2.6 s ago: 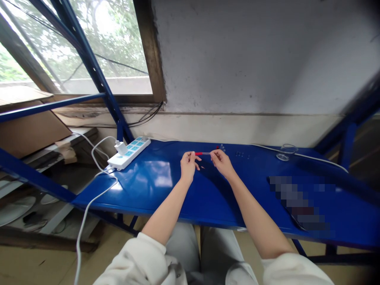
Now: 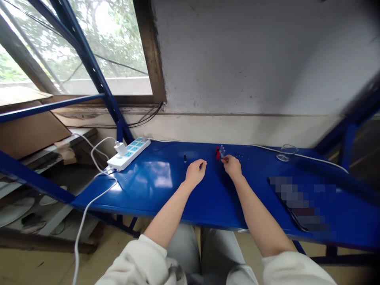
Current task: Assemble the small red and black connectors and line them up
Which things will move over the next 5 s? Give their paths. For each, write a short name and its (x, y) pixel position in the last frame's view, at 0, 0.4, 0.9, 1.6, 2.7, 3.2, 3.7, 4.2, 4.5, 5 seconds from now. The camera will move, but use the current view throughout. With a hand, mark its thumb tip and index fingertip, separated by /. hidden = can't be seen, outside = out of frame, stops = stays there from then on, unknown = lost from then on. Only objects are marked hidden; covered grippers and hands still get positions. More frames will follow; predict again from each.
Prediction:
black connector: (185, 158) (185, 158) (183, 158) (200, 156) (199, 157) (200, 160) (196, 157) (199, 154) (196, 154) (216, 161)
clear plastic insert: hidden hidden hidden hidden hidden hidden (203, 157) (206, 159) (210, 161) (222, 163)
left hand: (206, 163)/(208, 166) (187, 157)/(177, 149) (190, 159)/(180, 153) (201, 156)/(202, 153) (200, 155)/(201, 158) (196, 154)/(197, 164) (193, 152)/(194, 163) (203, 156)/(203, 154) (201, 156)/(201, 157) (220, 162)/(217, 165)
right hand: (223, 160)/(223, 159) (221, 159)/(223, 161) (220, 162)/(224, 165) (210, 154)/(209, 164) (209, 157)/(209, 161) (207, 158)/(207, 162) (208, 158)/(206, 158) (207, 160)/(205, 159) (213, 165)/(214, 165) (223, 163)/(224, 164)

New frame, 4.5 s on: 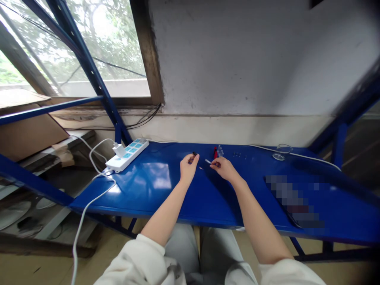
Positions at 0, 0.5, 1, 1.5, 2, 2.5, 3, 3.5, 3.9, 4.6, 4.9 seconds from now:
black connector: (194, 154) (214, 161) (214, 161) (206, 159) (198, 156) (201, 158) (205, 159) (203, 162) (200, 158) (179, 157) (179, 158)
clear plastic insert: (208, 162) (220, 163) (221, 164) (221, 162) (213, 156) (208, 161) hidden hidden hidden hidden hidden
left hand: (199, 157)/(199, 157) (217, 162)/(215, 165) (218, 164)/(214, 164) (215, 163)/(216, 159) (201, 157)/(199, 156) (199, 158)/(197, 157) (204, 161)/(205, 157) (203, 160)/(202, 157) (202, 160)/(201, 162) (181, 160)/(179, 161) (180, 162)/(179, 162)
right hand: (211, 165)/(212, 165) (220, 164)/(222, 164) (221, 165)/(223, 165) (221, 165)/(223, 166) (213, 162)/(214, 163) (210, 166)/(212, 167) (210, 164)/(211, 165) (206, 165)/(206, 165) (205, 165)/(206, 163) (217, 164)/(216, 162) (224, 165)/(224, 164)

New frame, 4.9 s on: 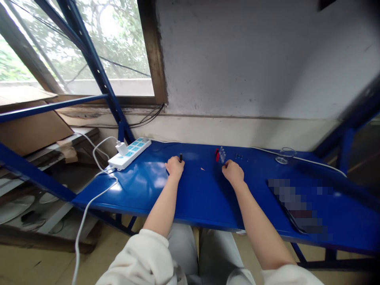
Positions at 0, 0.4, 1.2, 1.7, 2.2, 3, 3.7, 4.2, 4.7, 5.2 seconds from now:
red connector: (217, 159) (217, 159) (213, 160) (210, 160) (210, 161) (209, 159) (212, 164) (208, 164) (187, 155) (185, 157)
clear plastic insert: hidden hidden hidden (224, 161) (223, 160) (214, 164) hidden hidden hidden hidden
left hand: (182, 162)/(181, 162) (198, 158)/(193, 148) (214, 160)/(217, 158) (207, 161)/(206, 160) (207, 162)/(206, 162) (205, 160)/(206, 156) (209, 163)/(211, 161) (207, 163)/(207, 162) (188, 154)/(187, 153) (184, 154)/(184, 154)
right hand: (226, 167)/(225, 165) (223, 165)/(226, 163) (223, 163)/(224, 162) (222, 162)/(224, 162) (222, 162)/(222, 163) (216, 167)/(217, 168) (214, 167)/(215, 168) (213, 167)/(213, 168) (211, 165)/(209, 163) (211, 166)/(208, 163)

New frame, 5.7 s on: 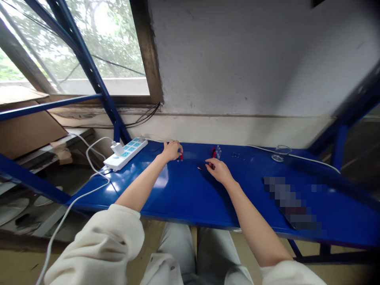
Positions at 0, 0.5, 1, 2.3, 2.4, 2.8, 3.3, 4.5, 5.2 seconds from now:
red connector: (214, 154) (214, 154) hidden (199, 159) (198, 159) (199, 156) (200, 158) (201, 149) (186, 157)
clear plastic insert: (218, 154) (218, 154) (218, 154) (218, 154) (217, 156) (208, 156) (208, 158) hidden hidden
left hand: (180, 154)/(181, 153) (188, 147)/(190, 143) (211, 162)/(215, 149) (197, 160)/(196, 160) (197, 160)/(196, 160) (196, 158)/(195, 157) (196, 159)/(195, 158) (202, 146)/(203, 147) (189, 155)/(189, 156)
right hand: (208, 165)/(205, 162) (219, 163)/(218, 162) (218, 164)/(218, 158) (214, 163)/(215, 158) (211, 164)/(211, 160) (217, 156)/(214, 156) (215, 156)/(215, 157) (212, 157)/(209, 157) (211, 160)/(208, 158)

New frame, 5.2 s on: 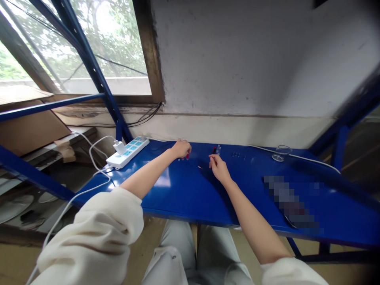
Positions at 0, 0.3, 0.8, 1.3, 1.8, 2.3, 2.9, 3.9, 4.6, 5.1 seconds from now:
black connector: (214, 152) (214, 152) (214, 152) (214, 152) (211, 154) (208, 155) (204, 161) (200, 158) (207, 156) (210, 162)
clear plastic insert: (218, 151) (218, 151) (218, 151) (218, 151) (218, 151) (218, 151) (218, 151) (211, 156) (212, 156) hidden
left hand: (190, 154)/(190, 155) (189, 154)/(188, 154) (188, 153)/(188, 154) (209, 155)/(213, 146) (213, 154)/(216, 151) (208, 158)/(209, 156) (205, 164)/(204, 162) (201, 159)/(199, 158) (205, 159)/(205, 155) (207, 163)/(208, 162)
right hand: (212, 159)/(209, 157) (212, 159)/(208, 157) (213, 159)/(209, 158) (219, 164)/(220, 158) (219, 164)/(220, 158) (216, 162)/(218, 157) (214, 158)/(216, 154) (217, 155)/(217, 156) (216, 154)/(215, 156) (215, 157)/(212, 154)

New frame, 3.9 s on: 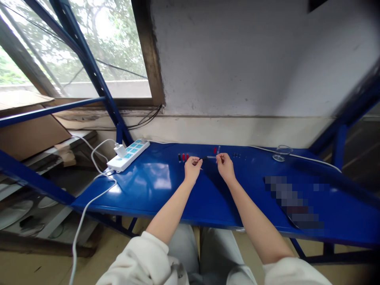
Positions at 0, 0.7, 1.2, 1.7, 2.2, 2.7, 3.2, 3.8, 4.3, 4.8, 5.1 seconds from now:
black connector: (201, 160) (208, 157) (211, 163) (197, 151) (192, 156) stops
red connector: (215, 150) (215, 150) (215, 150) (215, 150) (215, 150) (215, 150) (215, 150) hidden hidden (213, 157) (209, 160)
left hand: (202, 160)/(200, 160) (206, 160)/(206, 157) (209, 165)/(209, 163) (194, 150)/(195, 149) (190, 153)/(191, 153) (190, 153)/(192, 154) (192, 154)/(193, 152) (215, 157)/(217, 144) (214, 152)/(215, 152) (211, 158)/(210, 157) (206, 162)/(205, 162)
right hand: (218, 156)/(218, 157) (217, 155)/(216, 157) (216, 158)/(213, 155) (215, 157)/(212, 154) (214, 158)/(211, 155) (214, 158)/(211, 155) (215, 158)/(211, 158) (222, 163)/(223, 156) (221, 163)/(221, 158) (215, 161)/(218, 156) (213, 156)/(215, 152)

